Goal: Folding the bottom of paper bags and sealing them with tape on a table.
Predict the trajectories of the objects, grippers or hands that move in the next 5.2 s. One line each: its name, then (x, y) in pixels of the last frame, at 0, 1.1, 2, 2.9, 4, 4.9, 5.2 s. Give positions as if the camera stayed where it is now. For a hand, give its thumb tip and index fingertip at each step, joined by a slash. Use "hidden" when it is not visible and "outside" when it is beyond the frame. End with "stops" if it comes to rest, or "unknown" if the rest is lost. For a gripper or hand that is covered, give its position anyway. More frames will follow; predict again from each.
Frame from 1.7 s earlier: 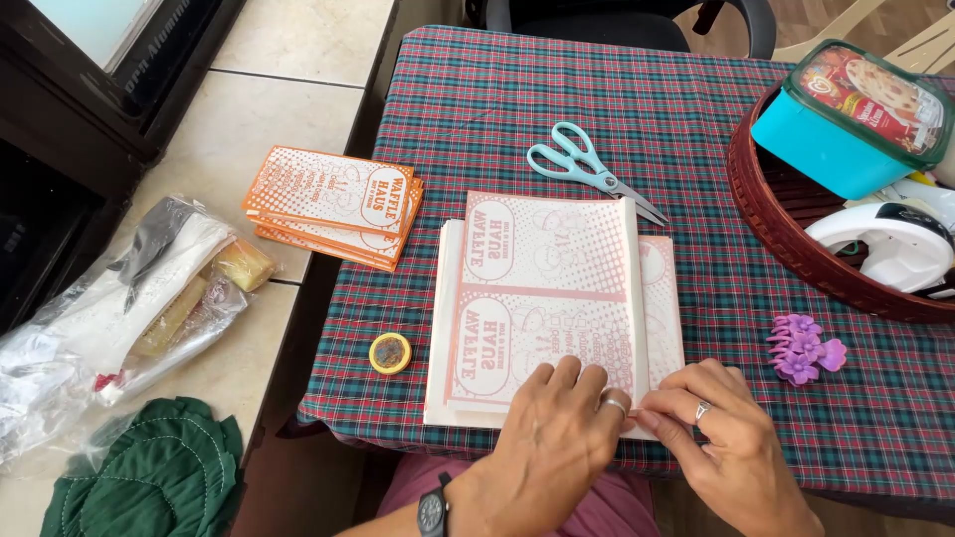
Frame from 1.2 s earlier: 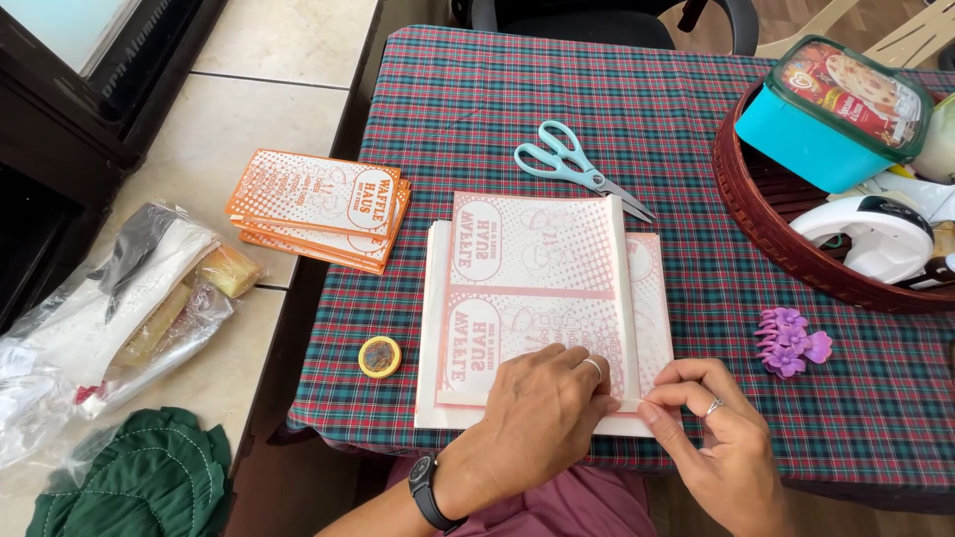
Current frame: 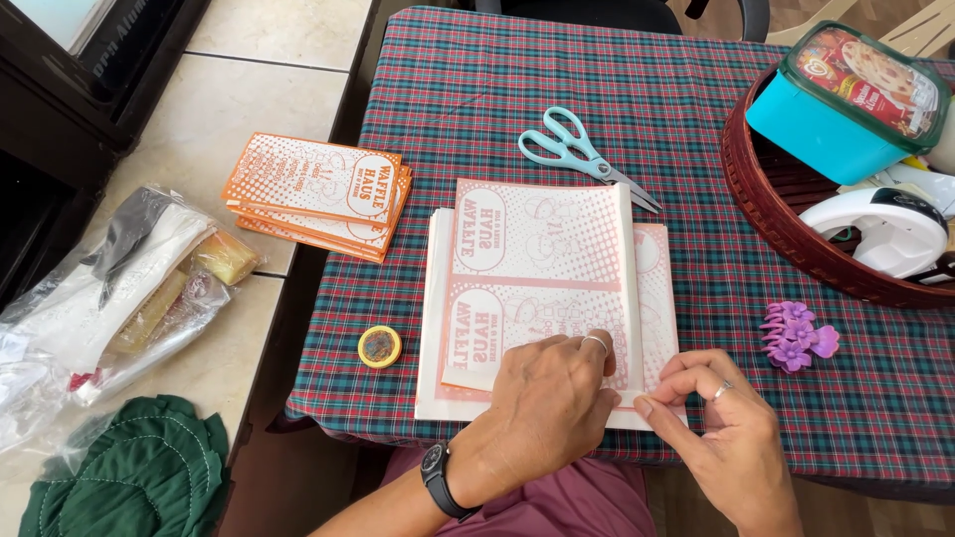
small yellow tape roll: (379, 346) (379, 346) (379, 346) (379, 346) (518, 389) hidden hidden
left hand: (608, 389)/(597, 371) (501, 386)/(474, 395) (466, 385)/(442, 393) (492, 438)/(504, 398) (522, 433)/(532, 402) (605, 446)/(598, 407) (425, 407)/(437, 378)
right hand: (645, 405)/(656, 406) (566, 466)/(581, 402) (583, 434)/(583, 400) (588, 428)/(574, 412) (599, 439)/(573, 411) (633, 404)/(638, 399) (672, 451)/(626, 405)

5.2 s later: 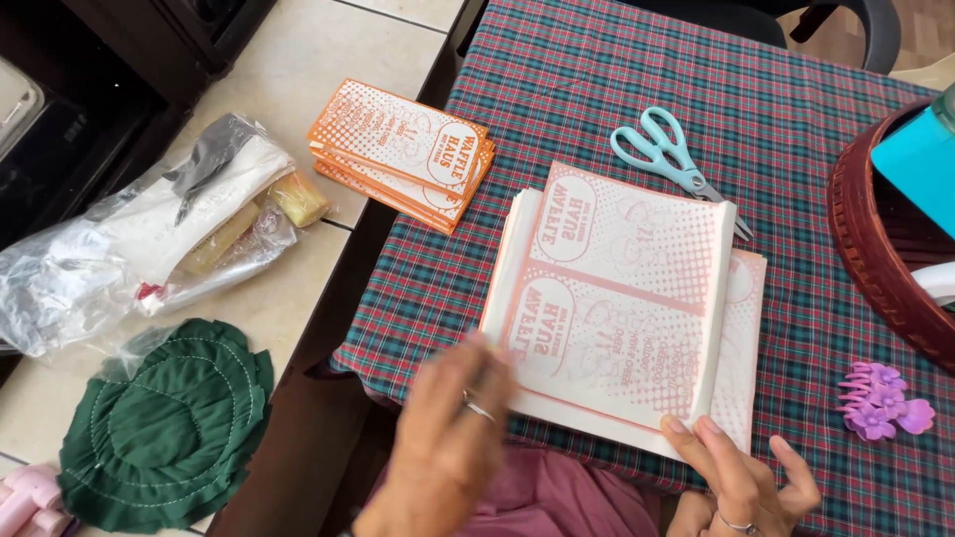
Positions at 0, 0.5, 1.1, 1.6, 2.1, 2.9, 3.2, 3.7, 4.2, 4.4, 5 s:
Waffle Haus printed paper bag: (621, 295) (624, 291) (619, 298) (623, 300) (614, 322) (609, 341) (601, 370) (557, 422) (574, 448) (586, 471) (573, 496)
small yellow tape roll: hidden (551, 366) (647, 428) (758, 450) (835, 465) (830, 288) (794, 342) stops
left hand: (490, 387)/(507, 360) (552, 401)/(568, 370) (656, 476)/(640, 419) (627, 457)/(606, 409) (616, 471)/(569, 428) (694, 507)/(684, 494) (704, 529)/(690, 520) (674, 445)/(697, 414) (676, 423)/(679, 409) (648, 404)/(646, 396) (609, 411)/(598, 413)
right hand: (735, 489)/(699, 432) (728, 477)/(695, 424) (662, 486)/(652, 428) (732, 459)/(755, 461) (808, 454)/(835, 453) (793, 279)/(819, 287) (835, 362)/(816, 370) (673, 447)/(679, 415) (667, 468)/(673, 421) outside/(693, 499) outside/(685, 524)

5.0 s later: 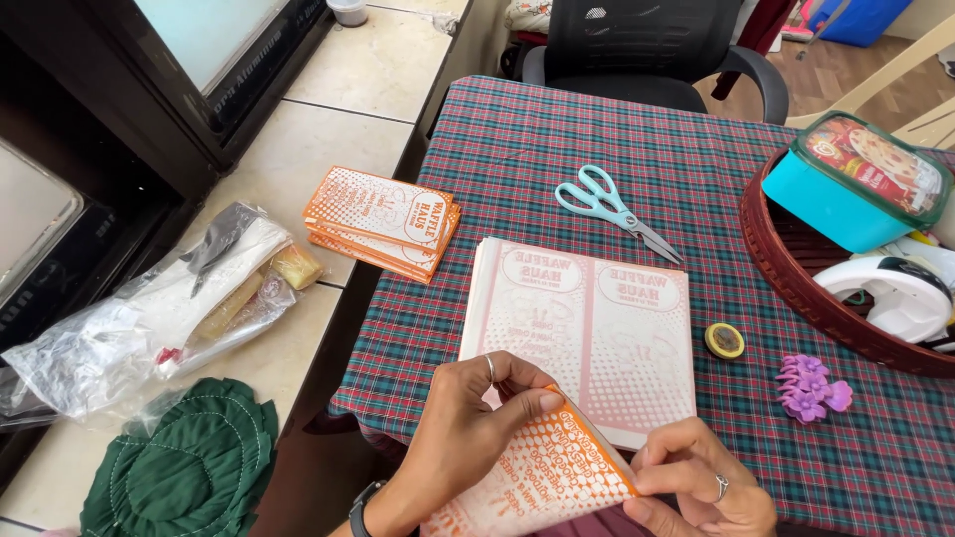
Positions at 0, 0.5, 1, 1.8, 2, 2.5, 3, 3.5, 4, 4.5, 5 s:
Waffle Haus printed paper bag: (540, 474) (539, 469) (543, 464) (556, 475) (635, 451) (579, 327) stops
left hand: (559, 397)/(551, 400) (557, 408)/(549, 409) (556, 413)/(546, 413) (563, 432)/(547, 435) (618, 435)/(634, 443) (540, 402)/(535, 404) (544, 403)/(533, 406) (543, 389)/(527, 400) (547, 381)/(533, 385) (549, 399)/(544, 377) (550, 394)/(544, 374)
right hand: (625, 506)/(634, 487) (623, 504)/(628, 488) (621, 498)/(627, 485) (610, 486)/(637, 446) (660, 454)/(673, 436) (624, 422)/(613, 411) stops

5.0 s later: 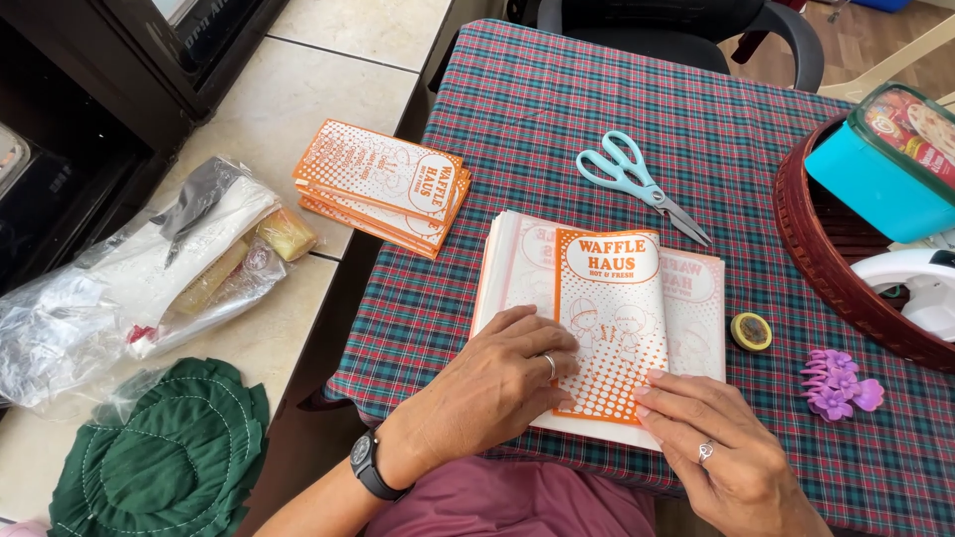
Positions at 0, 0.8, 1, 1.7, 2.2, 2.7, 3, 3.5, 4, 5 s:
Waffle Haus printed paper bag: (610, 325) (614, 324) (613, 324) (613, 326) (614, 326) (620, 320) (624, 321) (620, 316) (617, 315) (616, 344)
small yellow tape roll: (751, 331) (751, 331) (751, 331) (751, 331) (751, 331) (748, 329) (764, 330) (689, 420) (655, 383) (657, 259)
left hand: (577, 397)/(569, 375) (573, 393)/(574, 367) (568, 393)/(575, 365) (563, 387)/(577, 362) (569, 392)/(573, 367) (569, 391)/(572, 366) (569, 390)/(573, 370) (567, 389)/(571, 368) (568, 395)/(627, 407) (566, 409)/(630, 426)
right hand: (655, 431)/(637, 417) (654, 433)/(637, 421) (653, 433)/(637, 424) (655, 431)/(638, 420) (658, 431)/(637, 421) (741, 355)/(758, 335) (752, 338)/(773, 318) (677, 437)/(686, 402) (641, 395)/(654, 364) (642, 270)/(654, 237)

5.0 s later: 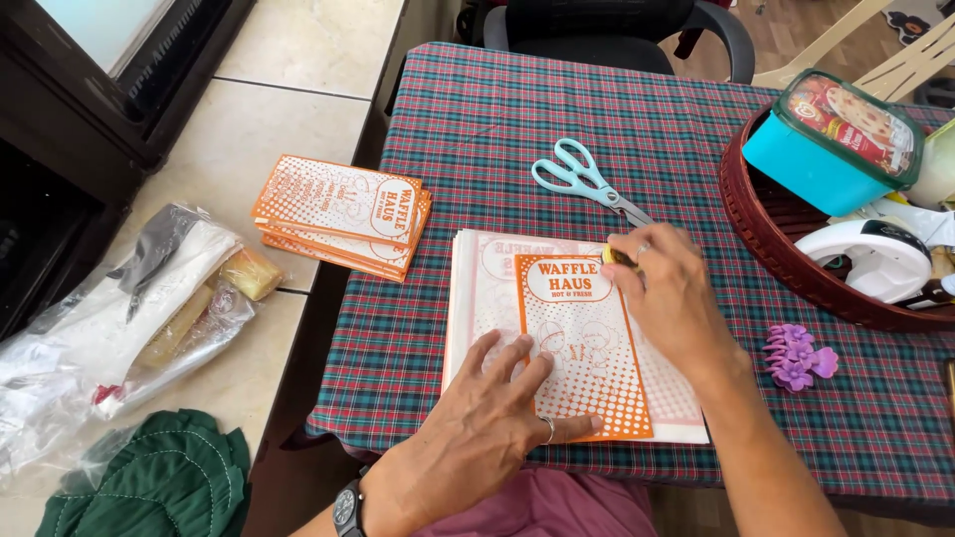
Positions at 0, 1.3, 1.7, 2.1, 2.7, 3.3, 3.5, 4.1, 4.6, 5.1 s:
Waffle Haus printed paper bag: (580, 346) (569, 335) (575, 357) (570, 381) (349, 207) stops
small yellow tape roll: (616, 258) (617, 407) (730, 369) stops
left hand: (544, 415)/(606, 423) (553, 415)/(554, 371) (614, 504)/(566, 401) (499, 450)/(530, 400) (314, 213)/(267, 214) (458, 410)/(436, 339) (487, 451)/(459, 374) (486, 436)/(470, 415) stops
right hand: (604, 270)/(611, 238) (607, 421)/(610, 394) (722, 372)/(735, 346) (723, 376)/(738, 358) (714, 371)/(727, 355) (713, 401)/(725, 368) (673, 443)/(695, 384) (670, 435)/(692, 393) (674, 437)/(698, 389) (677, 442)/(690, 408)

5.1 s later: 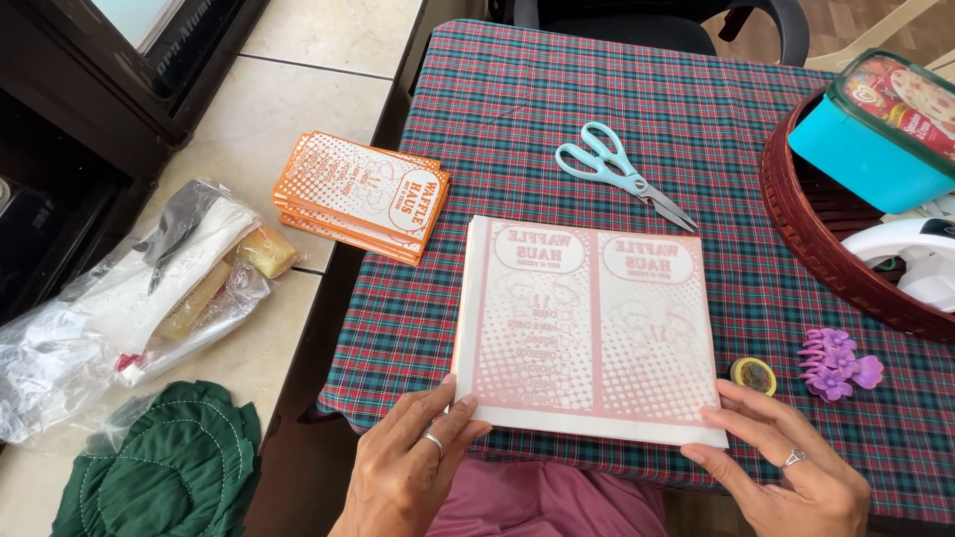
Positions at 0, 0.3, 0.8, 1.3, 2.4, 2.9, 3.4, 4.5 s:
right hand: (689, 444)/(705, 409) (691, 447)/(704, 409) (693, 444)/(705, 410) (692, 439)/(725, 387) (689, 444)/(705, 398) (589, 439)/(599, 416) (588, 431)/(596, 413) (588, 430)/(597, 413)

